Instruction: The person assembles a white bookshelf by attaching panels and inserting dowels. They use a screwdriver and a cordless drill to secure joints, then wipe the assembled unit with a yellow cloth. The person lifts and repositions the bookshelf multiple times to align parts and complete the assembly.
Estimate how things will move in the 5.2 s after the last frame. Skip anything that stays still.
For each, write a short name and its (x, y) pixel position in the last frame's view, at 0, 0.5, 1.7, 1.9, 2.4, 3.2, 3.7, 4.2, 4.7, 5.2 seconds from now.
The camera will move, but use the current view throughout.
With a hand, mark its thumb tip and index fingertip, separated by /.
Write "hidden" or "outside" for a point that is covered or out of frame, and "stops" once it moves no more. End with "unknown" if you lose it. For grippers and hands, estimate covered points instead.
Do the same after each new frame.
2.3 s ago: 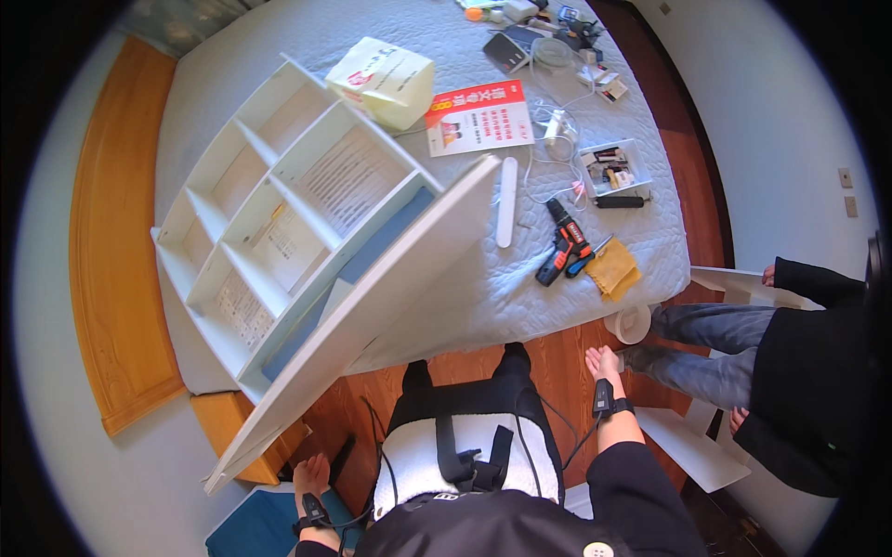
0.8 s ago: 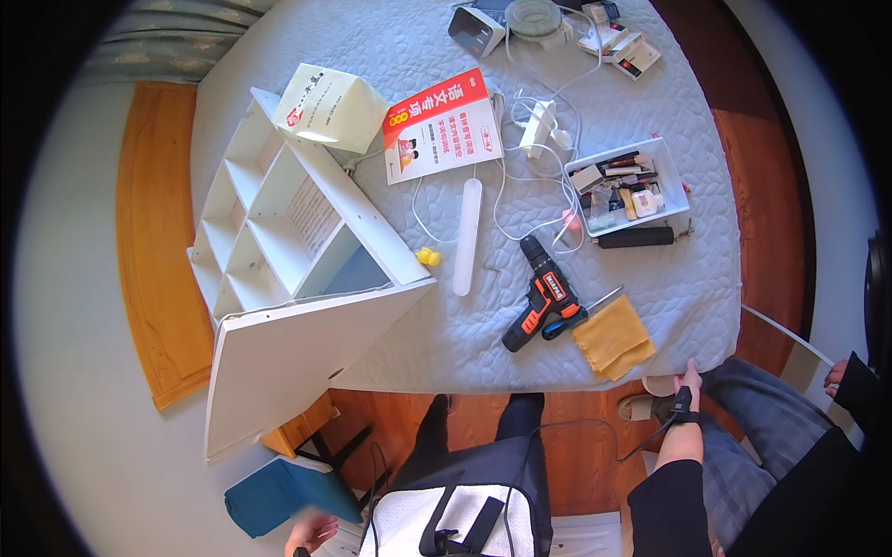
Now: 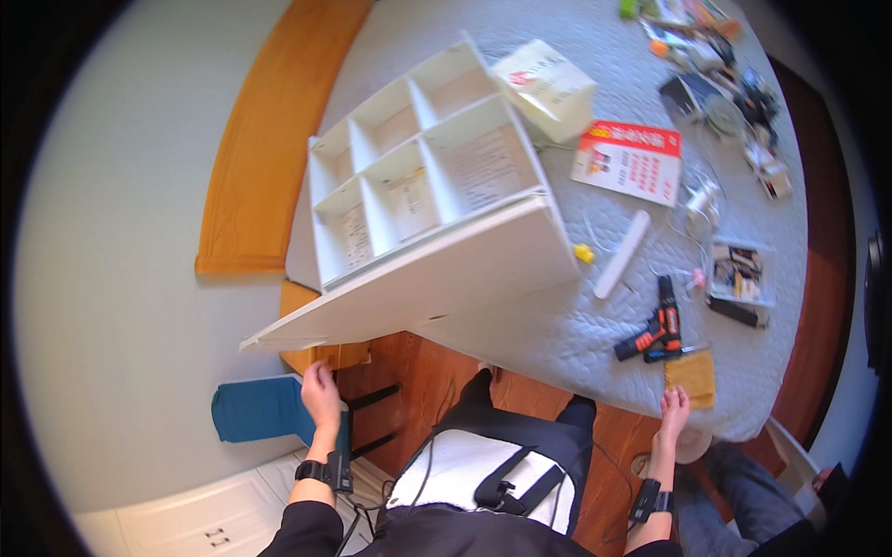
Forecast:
white board with green and blue covering: (432, 288) (376, 305) (338, 311) (340, 322) (373, 373) (467, 411) (488, 400) (499, 402) (499, 400) (481, 391)
left hand: (322, 367)/(323, 364) (244, 324)/(238, 315) (254, 343)/(257, 326) (268, 356)/(266, 339) (292, 377)/(304, 372) (365, 402)/(369, 409) (382, 340)/(381, 340) (391, 336)/(390, 332) (368, 291)/(367, 288) (367, 320)/(368, 320)
right hand: (675, 391)/(678, 387) (380, 320)/(371, 301) (259, 350)/(256, 323) (258, 354)/(261, 339) (281, 425)/(285, 412) (369, 475)/(374, 478) (403, 479)/(410, 476) (410, 475)/(415, 472) stops

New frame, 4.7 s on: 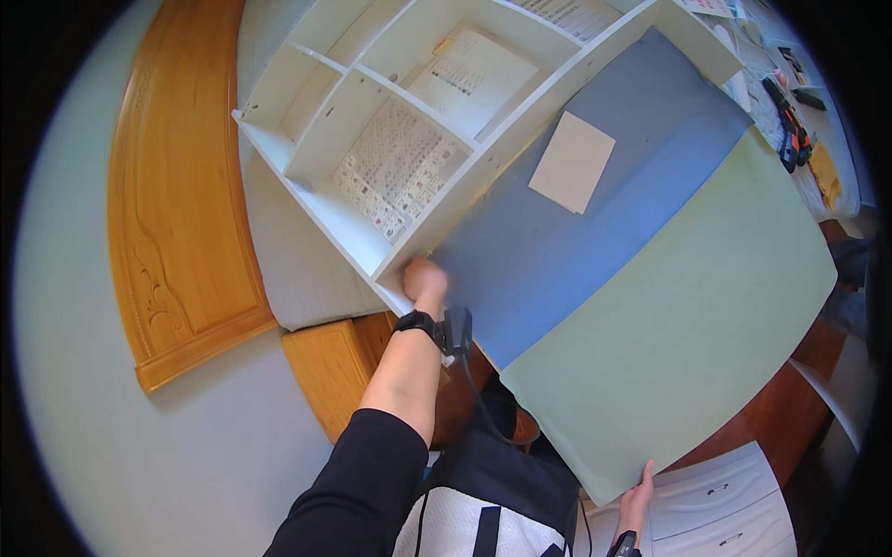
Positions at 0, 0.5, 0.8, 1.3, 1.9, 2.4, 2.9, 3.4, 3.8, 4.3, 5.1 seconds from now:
white board with green and blue covering: (669, 306) (676, 298) (680, 295) (676, 295) (674, 292) (675, 296) (642, 323) (676, 292) (670, 294) (674, 294) (664, 292)
white paper card: (571, 162) (571, 162) (571, 162) (571, 162) (571, 162) (608, 175) (759, 243) (423, 37) stops
left hand: (435, 272)/(427, 270) (506, 299)/(506, 299) (527, 308)/(513, 307) (575, 189)/(562, 187) (499, 114)/(477, 92) (616, 185)/(608, 192) (755, 234)/(741, 234) (434, 251)/(415, 266) (467, 251)/(452, 266) (513, 272)/(496, 280) (585, 280)/(576, 269)

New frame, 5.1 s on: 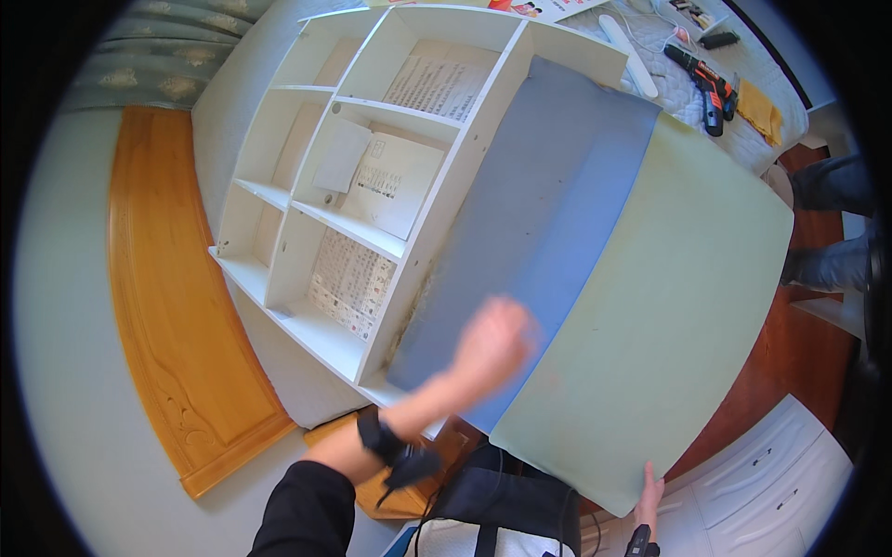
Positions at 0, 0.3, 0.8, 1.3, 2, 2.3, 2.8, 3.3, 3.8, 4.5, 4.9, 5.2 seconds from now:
white board with green and blue covering: (634, 306) (635, 299) (639, 295) (658, 245) (644, 244) (643, 259) (580, 308) (580, 332) (624, 244) (620, 275) (623, 268) (593, 281)
left hand: (521, 344)/(511, 337) (470, 264)/(432, 274) (445, 297)/(429, 290) (547, 320)/(539, 321) (477, 138)/(462, 111) (508, 183)/(491, 142) (462, 256)/(442, 255) (422, 345)/(391, 355) (459, 348)/(450, 358) (537, 432)/(530, 424) (466, 259)/(444, 229) (483, 253)/(471, 258)
right hand: (650, 464)/(654, 460) (654, 464)/(651, 460) (656, 454)/(658, 458) (526, 190)/(553, 184) (553, 169)/(557, 187) (578, 224)/(584, 241) (494, 204)/(472, 187) (476, 237)/(460, 228) (450, 285)/(447, 279) (551, 197)/(548, 189) (490, 189)/(521, 194) (517, 188)/(547, 209)

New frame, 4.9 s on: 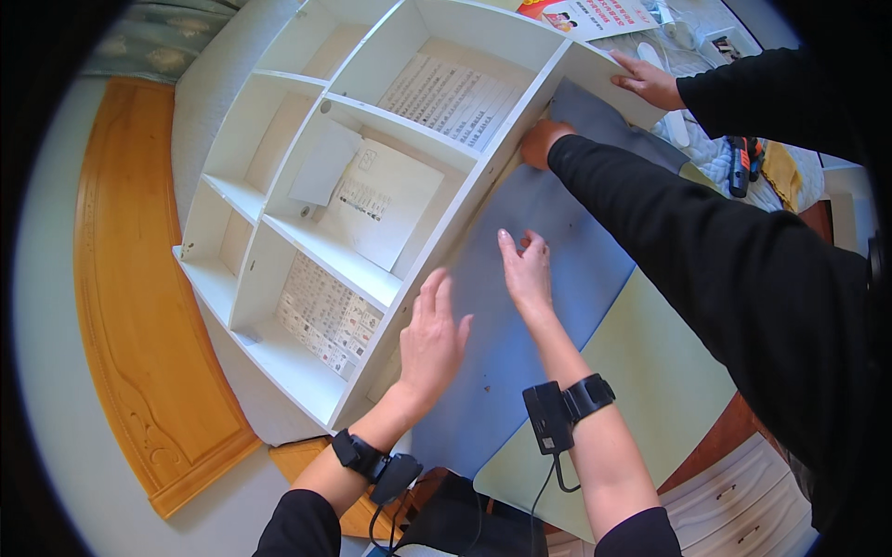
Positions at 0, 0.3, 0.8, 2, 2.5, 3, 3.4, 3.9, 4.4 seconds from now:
white board with green and blue covering: (634, 334) (600, 344) (611, 343) (715, 398) hidden hidden hidden hidden hidden
left hand: (471, 316)/(450, 280) (485, 302)/(471, 305) (520, 297)/(509, 266) (589, 479)/(591, 456) outside outside outside (740, 448)/(710, 412) (751, 236)/(623, 266)
right hand: (502, 231)/(531, 235) (532, 232)/(556, 253) (674, 282)/(680, 268) (792, 404)/(778, 383) unknown

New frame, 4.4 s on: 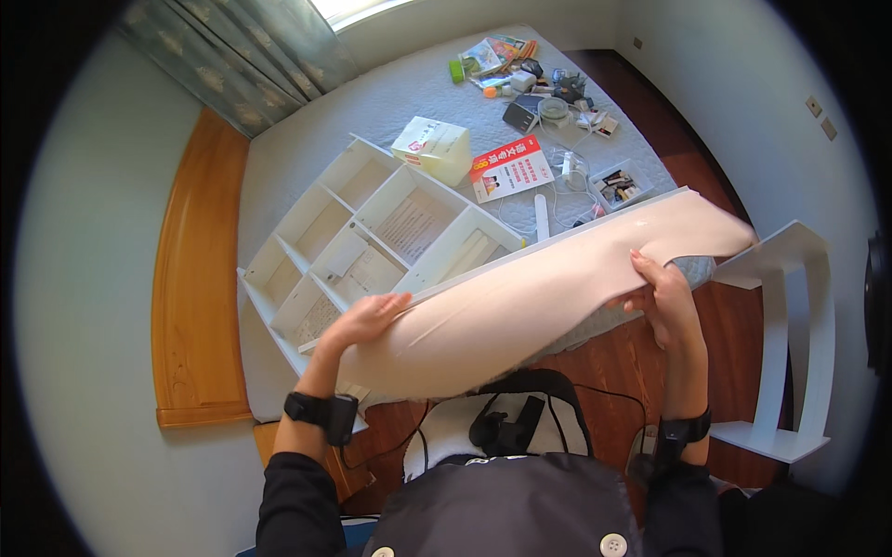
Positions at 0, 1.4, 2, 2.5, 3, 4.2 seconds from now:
white board with green and blue covering: (516, 306) (511, 293) (491, 288) (446, 332) (429, 355) (486, 274)
left hand: (407, 297)/(405, 309) (382, 277)/(389, 279) (412, 298)/(403, 284) (381, 311)/(379, 296) (327, 373)/(316, 341) (315, 359)/(316, 346)
right hand: (635, 247)/(617, 249) (446, 229)/(447, 207) (457, 362)/(433, 356) (447, 370)/(443, 381) (475, 395)/(483, 379) (713, 218)/(733, 204)

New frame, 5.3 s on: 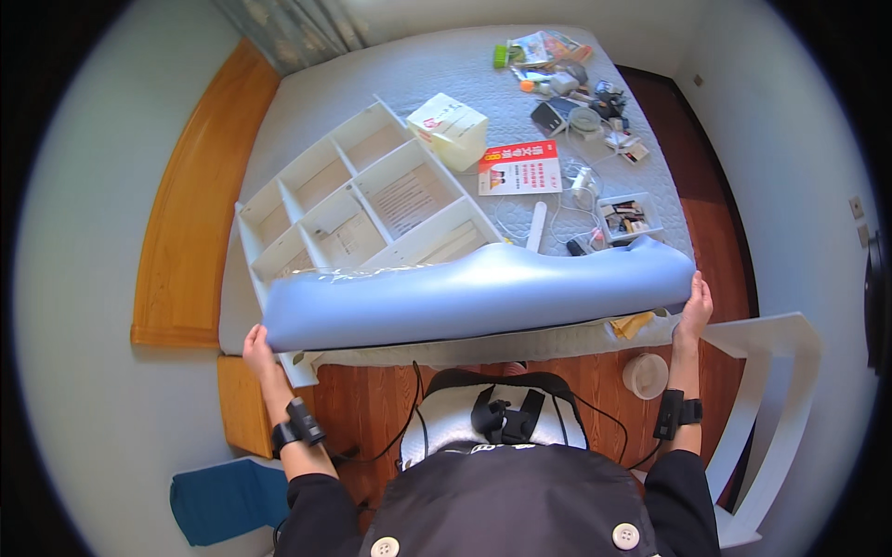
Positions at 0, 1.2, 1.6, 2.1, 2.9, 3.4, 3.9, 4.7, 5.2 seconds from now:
white board with green and blue covering: (481, 304) (471, 286) (465, 282) (467, 283) (519, 267) (514, 277) (497, 278) stops
yellow cloth: (630, 324) (630, 324) (630, 324) (630, 324) (623, 319) (614, 338) (487, 340) (525, 324) (639, 295)
left hand: (254, 323)/(251, 320) (473, 343)/(479, 312) (467, 348)/(477, 315) (482, 328)/(485, 316) (452, 317)/(456, 315) (448, 326)/(453, 324) (480, 337)/(484, 321) (542, 331)/(523, 297) (645, 310)/(661, 291)
right hand: (699, 273)/(687, 276) (695, 227)/(687, 229) (694, 222)/(686, 224) (694, 219)/(684, 222) (622, 326)/(643, 318) (623, 334)/(623, 337) (530, 330)/(511, 327) (544, 302)/(540, 311) (540, 316)/(541, 304)

